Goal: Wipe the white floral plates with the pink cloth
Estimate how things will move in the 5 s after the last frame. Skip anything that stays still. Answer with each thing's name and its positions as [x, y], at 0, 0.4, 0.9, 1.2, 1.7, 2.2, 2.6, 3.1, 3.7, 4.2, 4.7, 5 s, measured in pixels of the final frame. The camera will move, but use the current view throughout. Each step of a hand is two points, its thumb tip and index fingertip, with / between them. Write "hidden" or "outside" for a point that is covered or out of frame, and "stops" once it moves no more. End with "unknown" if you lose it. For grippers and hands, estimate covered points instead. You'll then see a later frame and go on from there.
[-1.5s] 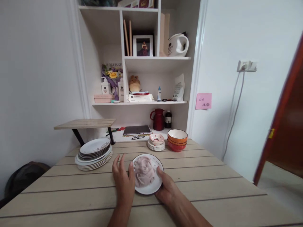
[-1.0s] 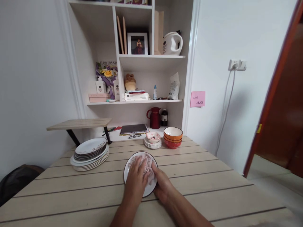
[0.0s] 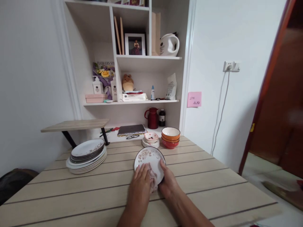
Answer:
white floral plate with dark rim: [150, 166] [137, 180] [141, 174] [150, 171] [140, 184] [151, 170] [146, 173] [140, 185] [152, 169] [145, 177] [150, 172] [140, 184]
pink cloth: [151, 180] [141, 169] [155, 183] [149, 176] [145, 173] [145, 169] [141, 168] [142, 165] [145, 171] [141, 172] [145, 169] [142, 166]
left hand: [148, 179]/[153, 169] [138, 169]/[138, 159] [156, 187]/[160, 176] [143, 177]/[149, 171] [146, 176]/[148, 164] [140, 175]/[144, 166] [140, 172]/[139, 162] [140, 172]/[143, 161] [143, 173]/[145, 164] [142, 174]/[141, 163] [140, 176]/[140, 167] [136, 173]/[140, 159]
right hand: [159, 159]/[150, 160] [147, 165]/[139, 168] [157, 161]/[143, 168] [159, 159]/[149, 161] [150, 166]/[142, 170] [159, 160]/[152, 163] [155, 162]/[148, 164] [149, 166]/[141, 171] [161, 159]/[152, 160] [154, 164]/[147, 167] [159, 162]/[151, 164] [151, 164]/[142, 168]

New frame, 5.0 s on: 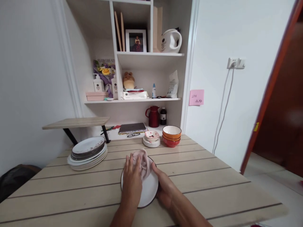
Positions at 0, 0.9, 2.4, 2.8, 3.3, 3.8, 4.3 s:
white floral plate with dark rim: [140, 182] [146, 171] [146, 173] [139, 176] [141, 175] [142, 174] [138, 172]
pink cloth: [142, 163] [143, 172] [143, 172] [138, 174] [134, 173] [142, 164] [139, 170]
left hand: [136, 170]/[140, 157] [141, 175]/[140, 163] [129, 164]/[137, 158] [132, 169]/[137, 165] [129, 165]/[138, 161] [129, 166]/[137, 163] [124, 164]/[137, 160]
right hand: [151, 162]/[142, 166] [157, 158]/[147, 160] [156, 162]/[147, 163] [154, 160]/[159, 147] [134, 176]/[131, 164] [147, 169]/[139, 164] [142, 174]/[136, 168]

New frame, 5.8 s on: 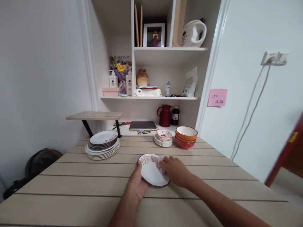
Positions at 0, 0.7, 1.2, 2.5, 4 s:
pink cloth: [161, 165] [158, 161] [141, 156] [148, 167] [150, 168]
right hand: [167, 171]/[161, 169] [162, 166]/[159, 164] [147, 161]/[143, 159] [151, 175]/[148, 171] [151, 174]/[148, 169]

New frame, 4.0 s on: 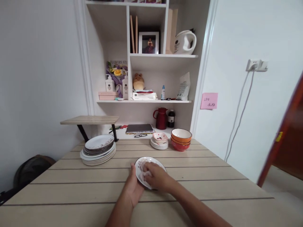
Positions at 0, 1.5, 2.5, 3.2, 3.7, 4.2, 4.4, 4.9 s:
white floral plate with dark rim: [151, 173] [152, 173] [151, 172] [149, 172] [153, 174] [150, 167] [149, 167] [142, 160]
pink cloth: [146, 172] [144, 174] [145, 159] [143, 158] [167, 156] [166, 154] [165, 153] [158, 154]
left hand: [137, 163]/[147, 162] [138, 162]/[149, 162] [143, 164]/[147, 161] [140, 162]/[146, 160] [146, 165]/[148, 164] [144, 160]/[144, 157] [143, 160]/[143, 156] [137, 158]/[135, 153]
right hand: [147, 178]/[145, 173] [144, 178]/[142, 173] [146, 161]/[146, 157] [142, 162]/[142, 158] [164, 149]/[162, 149] [162, 147]/[158, 143] [158, 147]/[154, 147] [155, 149]/[154, 148]

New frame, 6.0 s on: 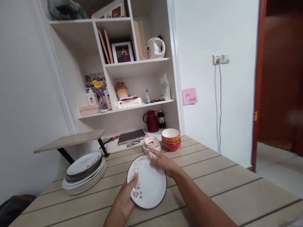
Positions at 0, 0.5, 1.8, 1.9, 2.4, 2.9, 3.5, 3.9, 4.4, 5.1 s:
white floral plate with dark rim: [147, 182] [141, 172] [144, 180] [136, 175] [130, 176] [136, 178] [139, 178] stops
pink cloth: [152, 156] [152, 155] [152, 158] [150, 160] [153, 152] [138, 172] [142, 171] [136, 185] [148, 173] [141, 190]
left hand: [139, 175]/[143, 170] [134, 171]/[135, 166] [136, 175]/[140, 173] [129, 177]/[130, 174] [122, 178]/[124, 175] [131, 177]/[133, 173] [134, 176]/[137, 174] [131, 173]/[138, 171] stops
right hand: [152, 165]/[146, 156] [149, 161]/[147, 150] [147, 163]/[146, 155] [145, 165]/[145, 157] [148, 151]/[150, 146] [141, 195]/[133, 166] [146, 175]/[141, 170] [142, 190]/[136, 181] [153, 178]/[146, 170] [143, 195]/[139, 187]

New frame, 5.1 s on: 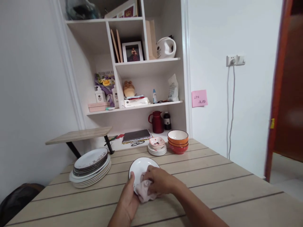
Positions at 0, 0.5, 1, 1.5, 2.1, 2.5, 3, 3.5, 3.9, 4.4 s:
white floral plate with dark rim: [144, 177] [146, 177] [150, 181] [147, 177] [150, 179] [151, 180] [148, 178] [151, 180] [154, 182] [150, 178]
pink cloth: [145, 190] [150, 163] [142, 166] [147, 189] [147, 163] [144, 163] [159, 191] [147, 157] [136, 167] [150, 158]
right hand: [148, 195]/[144, 187] [156, 167]/[150, 155] [146, 166]/[139, 164] [150, 193]/[143, 192] [151, 168]/[144, 160] [146, 168]/[140, 163] [158, 196]/[151, 193] [148, 161]/[145, 157] [138, 171]/[135, 167] [152, 163]/[149, 158]

